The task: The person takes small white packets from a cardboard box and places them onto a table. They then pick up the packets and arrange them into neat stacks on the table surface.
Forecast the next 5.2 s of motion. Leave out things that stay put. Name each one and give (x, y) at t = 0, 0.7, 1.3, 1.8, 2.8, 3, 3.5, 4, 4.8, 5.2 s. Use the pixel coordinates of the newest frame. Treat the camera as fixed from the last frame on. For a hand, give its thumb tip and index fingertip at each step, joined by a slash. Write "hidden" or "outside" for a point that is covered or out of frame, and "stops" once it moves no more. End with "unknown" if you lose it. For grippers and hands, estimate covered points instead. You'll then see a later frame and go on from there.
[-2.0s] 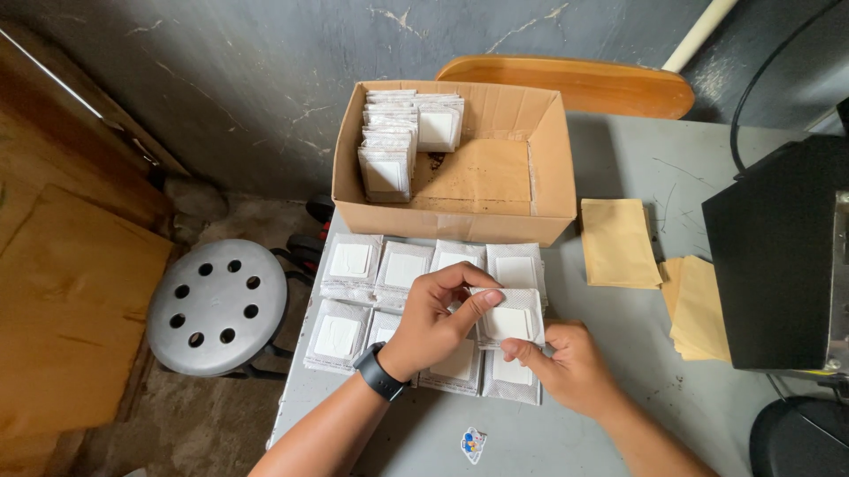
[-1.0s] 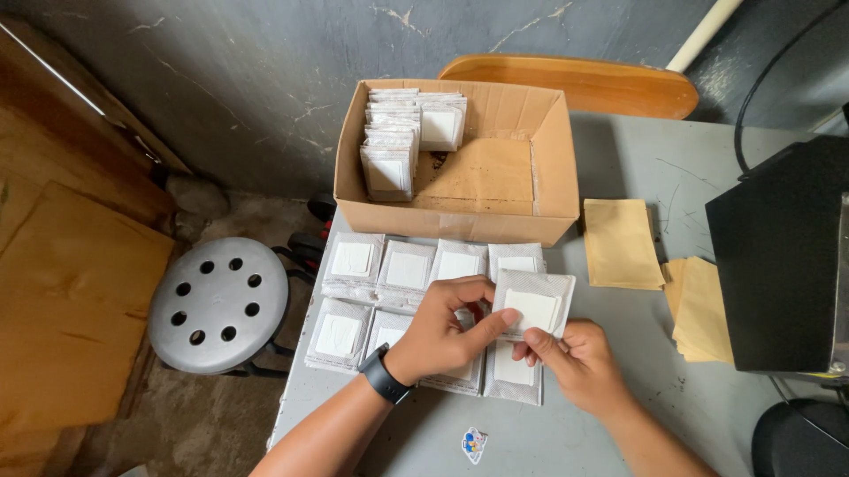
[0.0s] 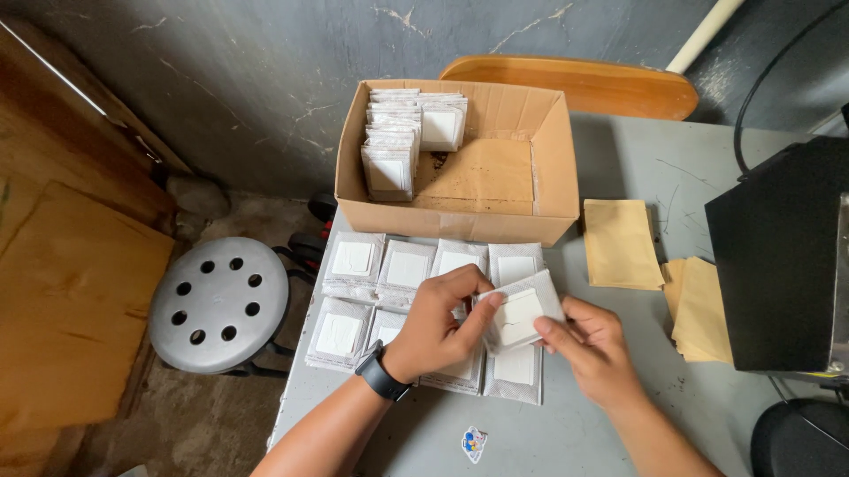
small white packet: (520, 313) (544, 311) (517, 312) (525, 304) (534, 315) (549, 306) (538, 307) (531, 320) (526, 325) (546, 309)
left hand: (497, 296)/(487, 310) (512, 322)/(499, 322) (511, 297)/(484, 304) (496, 287)/(494, 289) (502, 308)/(498, 313) (502, 309)/(497, 316) (497, 294)/(493, 305) (500, 312)/(491, 313) (493, 302)/(489, 306) (504, 318)/(494, 318)
right hand: (540, 324)/(539, 331) (570, 300)/(549, 309) (526, 326)/(523, 329) (538, 319)/(531, 321) (528, 330)/(553, 355) (543, 316)/(548, 338) (540, 321)/(553, 345) (540, 323)/(538, 331) (527, 336)/(518, 320) (549, 318)/(545, 318)

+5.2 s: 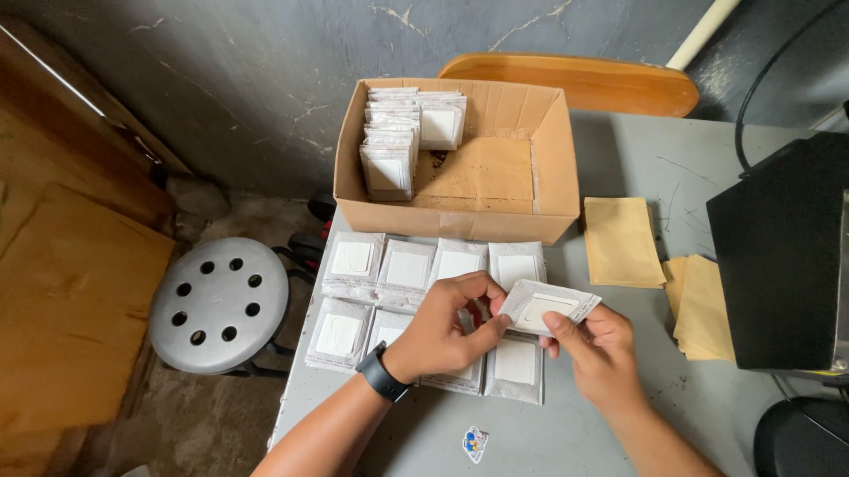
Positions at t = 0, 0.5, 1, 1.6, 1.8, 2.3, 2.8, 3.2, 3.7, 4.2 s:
small white packet: (547, 309) (521, 323) (530, 320) (537, 328) (544, 317) (538, 317) (517, 334) (496, 321) (517, 312) (506, 315)
left hand: (505, 318)/(495, 318) (492, 302)/(488, 302) (502, 309)/(491, 311) (498, 319)/(496, 319) (495, 317)/(490, 320) (498, 310)/(488, 313) (493, 327)/(479, 329) (478, 303)/(472, 304) (491, 299)/(481, 304) (496, 291)/(486, 302)
right hand: (550, 318)/(546, 317) (527, 341)/(523, 341) (529, 331)/(525, 322) (535, 332)/(532, 342) (550, 319)/(551, 345) (535, 324)/(529, 325) (514, 324)/(512, 317) (510, 303)/(499, 304) (532, 300)/(545, 328) (519, 310)/(511, 318)

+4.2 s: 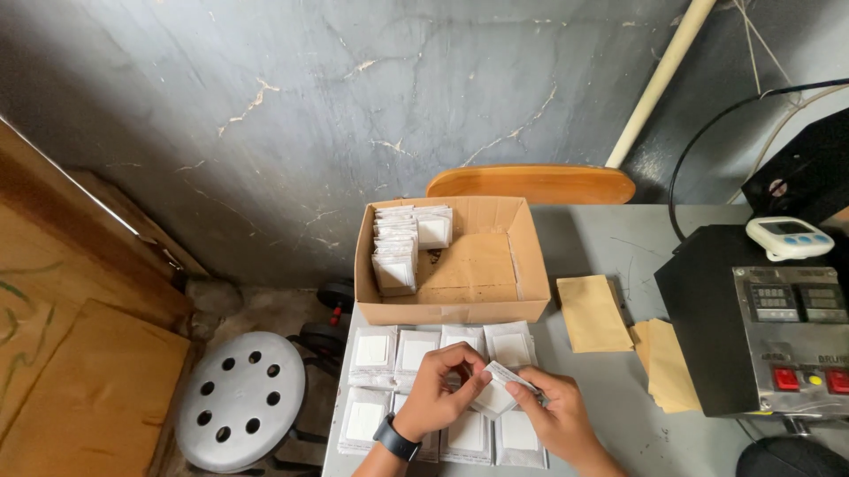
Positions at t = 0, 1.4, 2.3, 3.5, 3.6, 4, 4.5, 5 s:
small white packet: (500, 390) (518, 389) (531, 379) (520, 373) (514, 377) (498, 391) (501, 389) (507, 378)
right hand: (510, 384)/(506, 391) (517, 384)/(502, 381) (535, 373)/(523, 387) (512, 387)/(504, 392) (508, 393)/(506, 396) (499, 403)/(491, 397) (509, 388)/(512, 404) (519, 380)/(517, 395)

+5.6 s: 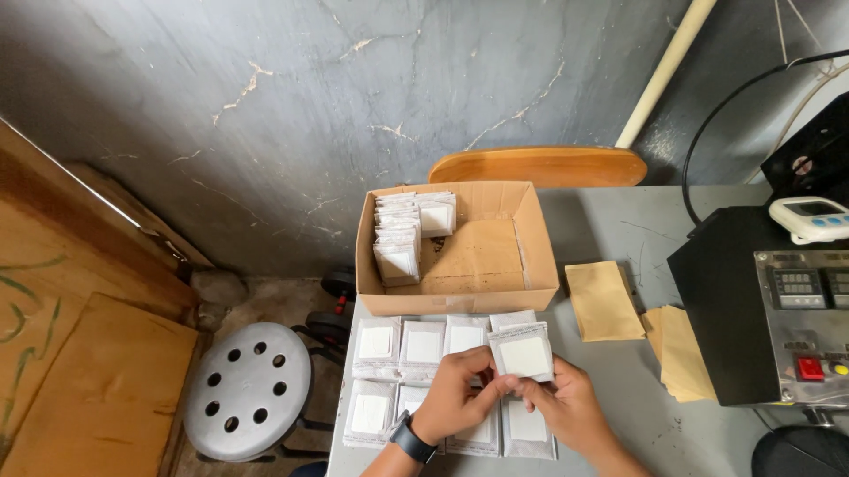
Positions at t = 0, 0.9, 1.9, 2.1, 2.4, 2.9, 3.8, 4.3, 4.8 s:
small white packet: (521, 354) (519, 359) (511, 369) (510, 373) (508, 372) (499, 377) (462, 354) (533, 426) (523, 426)
left hand: (515, 377)/(499, 387) (512, 380)/(512, 391) (517, 386)/(516, 407) (516, 390)/(518, 407) (516, 389)/(521, 411) (501, 372)/(470, 399) (469, 354)/(467, 348) outside/(482, 462) outside/(423, 466)
right hand: (514, 380)/(514, 372) (522, 379)/(514, 376) (522, 380)/(523, 406) (522, 383)/(521, 412) (522, 385)/(527, 412) (513, 396)/(525, 424) (547, 348)/(540, 368) (551, 413)/(555, 432) (563, 407)/(570, 412)

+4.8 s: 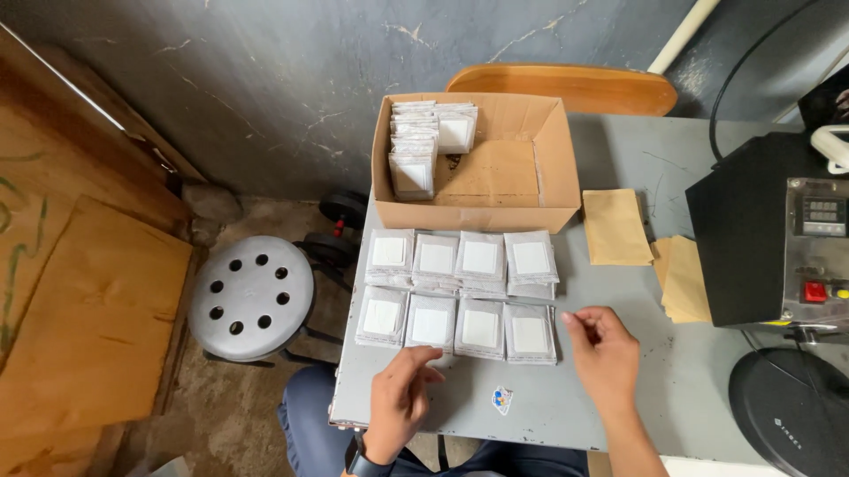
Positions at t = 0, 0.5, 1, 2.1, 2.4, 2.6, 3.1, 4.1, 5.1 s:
small white packet: (411, 176) (411, 176) (411, 176) (412, 182) (409, 182) (410, 175) (444, 261) (499, 253) (495, 251)
left hand: (408, 378)/(438, 357) (475, 414)/(460, 333) (458, 458)/(478, 362) (385, 357)/(386, 345) (385, 355)/(385, 344) (384, 355)/(385, 345) (448, 317)/(414, 268) (490, 265)/(495, 256) (485, 276)/(484, 256)
right hand: (570, 317)/(575, 322) (465, 413)/(457, 357) (457, 430)/(418, 415) (423, 183)/(427, 166) (418, 181)/(425, 176) (411, 165)/(421, 165) (452, 243)/(462, 242) (418, 366)/(420, 335) (460, 323)/(467, 288)

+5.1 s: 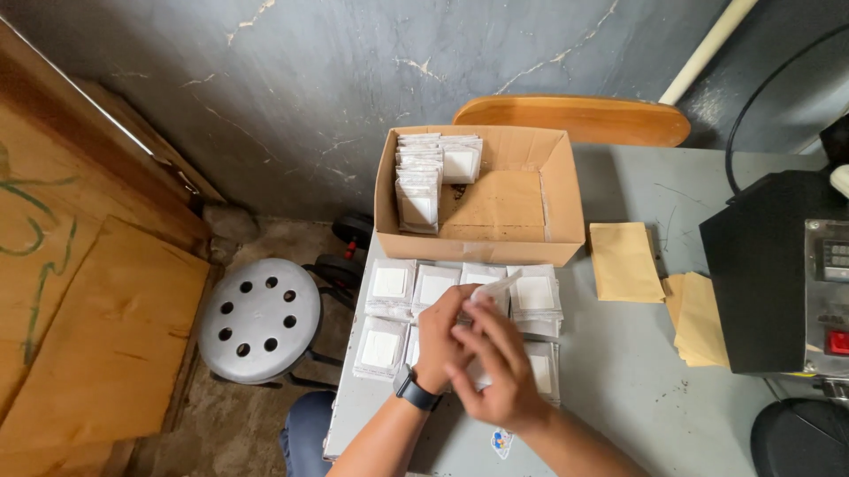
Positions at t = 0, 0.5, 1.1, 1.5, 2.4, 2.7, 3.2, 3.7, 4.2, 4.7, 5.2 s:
small white packet: (494, 288) (510, 309) (508, 308) (500, 294) (487, 315) (490, 318) (502, 329) (519, 326) (506, 338) (509, 334) (528, 326)
left hand: (482, 314)/(482, 293) (488, 314)/(497, 305) (491, 313)/(490, 298) (471, 296)/(470, 293) (464, 299)/(467, 298) (464, 299)/(468, 300) (495, 315)/(493, 317) (496, 319)/(491, 321) (506, 323)/(500, 333) stops
right hand: (452, 365)/(459, 329) (525, 304)/(508, 301) (519, 300)/(510, 295) (516, 302)/(517, 292) (498, 321)/(496, 321) (508, 327)/(498, 331) (507, 314)/(499, 321) (536, 302)/(527, 310) (520, 315)/(514, 330) (527, 312)/(518, 324) (555, 300)/(537, 314)

